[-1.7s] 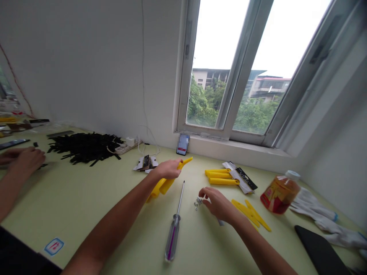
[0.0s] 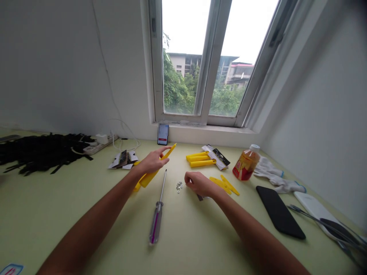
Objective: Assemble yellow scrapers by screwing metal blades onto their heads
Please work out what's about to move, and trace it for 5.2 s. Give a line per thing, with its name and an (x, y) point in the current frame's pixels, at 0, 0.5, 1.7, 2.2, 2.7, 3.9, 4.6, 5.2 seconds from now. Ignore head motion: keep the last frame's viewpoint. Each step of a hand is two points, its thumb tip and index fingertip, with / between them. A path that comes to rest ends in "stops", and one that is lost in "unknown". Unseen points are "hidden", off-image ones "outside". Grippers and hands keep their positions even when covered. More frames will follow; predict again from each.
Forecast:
yellow scraper handle: (155, 170) (155, 171) (156, 170) (161, 171) (169, 177) (174, 187) (160, 181) (157, 179)
metal scraper blade: (200, 196) (201, 186) (208, 211) (210, 222) (212, 240) (192, 156) (176, 159) (168, 158)
left hand: (169, 159)/(171, 148) (169, 160)/(172, 148) (171, 161)/(172, 148) (176, 165)/(177, 152) (182, 165)/(185, 155) (189, 174)/(192, 163) (177, 153)/(174, 159) (173, 153)/(171, 159)
right hand: (189, 182)/(187, 183) (208, 196)/(195, 176) (209, 224)/(201, 203) unknown

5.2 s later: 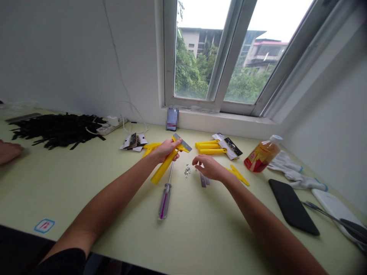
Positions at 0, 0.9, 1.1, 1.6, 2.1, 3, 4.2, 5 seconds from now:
yellow scraper handle: (167, 163) (168, 162) (168, 163) (171, 167) (175, 172) (182, 177) (181, 180) (180, 182)
metal scraper blade: (182, 142) (184, 143) (184, 144) (190, 147) (195, 152) (201, 158) (203, 161) (205, 159)
yellow plastic cover plate: (240, 175) (240, 175) (245, 177) (238, 152) (224, 148) (204, 155) (207, 152) (201, 159)
left hand: (184, 139)/(181, 145) (185, 146)/(181, 146) (186, 147)/(182, 146) (187, 153)/(186, 149) (193, 158)/(194, 154) (196, 159)/(199, 158) (200, 161)/(200, 162) (201, 153)/(198, 159)
right hand: (196, 167)/(193, 168) (234, 173)/(232, 165) (237, 179)/(234, 166) (228, 153)/(232, 156) (225, 145)/(214, 146) (206, 158)/(198, 151) (210, 156)/(202, 153) (203, 157)/(199, 159)

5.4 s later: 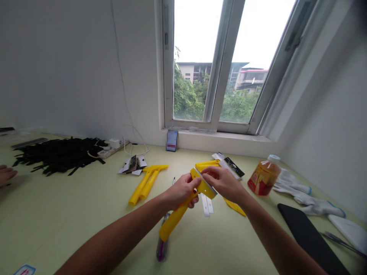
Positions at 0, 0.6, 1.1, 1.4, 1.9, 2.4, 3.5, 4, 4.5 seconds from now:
yellow scraper handle: (181, 209) (179, 207) (177, 204) (168, 189) (170, 192) (173, 204) (175, 211) (172, 202) (178, 180)
metal scraper blade: (205, 181) (205, 177) (204, 176) (188, 163) (193, 166) (202, 178) hidden (200, 177) (204, 173)
yellow plastic cover plate: (204, 184) (202, 181) (200, 180) (186, 166) (190, 169) (198, 181) (203, 193) (197, 181) (199, 176)
left hand: (203, 177)/(201, 181) (204, 175)/(202, 179) (203, 176)/(200, 180) (186, 162)/(183, 166) (191, 166)/(187, 169) (200, 177)/(198, 181) (208, 187)/(204, 191) (201, 180)/(198, 181) (196, 178)/(196, 159)
right hand: (203, 174)/(201, 176) (207, 173)/(202, 163) (205, 174)/(202, 160) (201, 181)/(198, 183) (199, 199)/(194, 202) (207, 174)/(207, 175) (198, 178)/(197, 171) (196, 183)/(193, 182) (199, 178)/(204, 185)

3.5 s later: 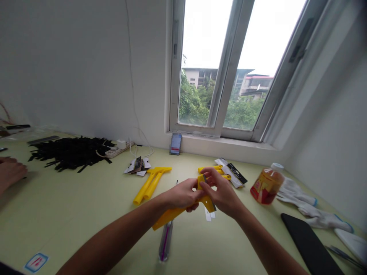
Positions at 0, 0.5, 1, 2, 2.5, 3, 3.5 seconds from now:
yellow scraper handle: (179, 210) (176, 202) (182, 182) (179, 183) (176, 184) stops
metal scraper blade: hidden (203, 179) (207, 176) (201, 172) (191, 157) stops
yellow plastic cover plate: (206, 195) (201, 183) (203, 179) (197, 172) (189, 161) stops
left hand: (211, 189)/(207, 194) (204, 183)/(202, 183) (199, 180)/(200, 162) (191, 175)/(196, 167) (196, 168)/(190, 170) stops
right hand: (201, 181)/(200, 173) (199, 185)/(196, 185) (202, 181)/(207, 187) (211, 168)/(203, 181) (200, 193)/(196, 197) (196, 193)/(195, 196) (196, 193)/(195, 196)

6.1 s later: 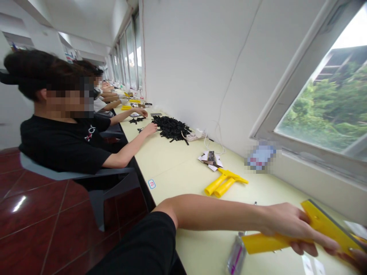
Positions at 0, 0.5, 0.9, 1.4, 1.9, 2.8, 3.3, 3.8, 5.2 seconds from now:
yellow scraper handle: (287, 240) (255, 200) (252, 187) (259, 196) (264, 203) (261, 204) (254, 199) (250, 190) (260, 186)
metal scraper blade: (335, 222) hidden hidden hidden hidden (300, 180) (295, 176) hidden (281, 155)
yellow plastic cover plate: (329, 228) (280, 175) (272, 161) (288, 171) (294, 179) (294, 184) (289, 181) (281, 169) (279, 161)
screwdriver with clear purple handle: (239, 244) (239, 244) (241, 235) outside hidden outside outside outside outside
left hand: (356, 272)/(330, 249) (301, 193)/(287, 189) (283, 171)/(273, 171) (299, 183)/(285, 181) (310, 194)/(293, 191) (308, 197)/(293, 195) (301, 194)/(289, 193) (290, 180)/(278, 182) (293, 173)/(276, 176)

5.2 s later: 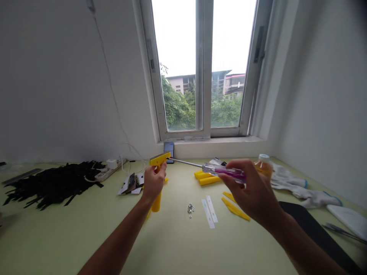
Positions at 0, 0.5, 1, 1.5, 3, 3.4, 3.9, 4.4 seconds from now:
yellow scraper handle: (157, 187) (159, 188) (161, 189) (158, 185) (155, 194) (147, 179) (153, 175) (157, 178)
yellow plastic cover plate: (160, 160) (160, 160) (159, 161) (156, 158) (163, 164) (153, 156) (161, 157) (165, 161)
screwdriver with clear purple handle: (210, 169) (212, 169) (210, 177) (210, 172) (208, 169) (210, 167) (179, 214) (176, 234)
left hand: (168, 163)/(164, 170) (170, 164)/(166, 171) (170, 164)/(166, 170) (166, 162)/(162, 168) (169, 166)/(166, 171) (157, 159)/(157, 161) (162, 163)/(165, 158) (169, 166)/(169, 167)
right hand: (223, 173)/(228, 168) (224, 179)/(224, 168) (224, 189)/(222, 178) (223, 183)/(225, 170) (216, 171)/(217, 164) (218, 172)/(215, 165) (186, 231)/(176, 227) (189, 207)/(186, 206)

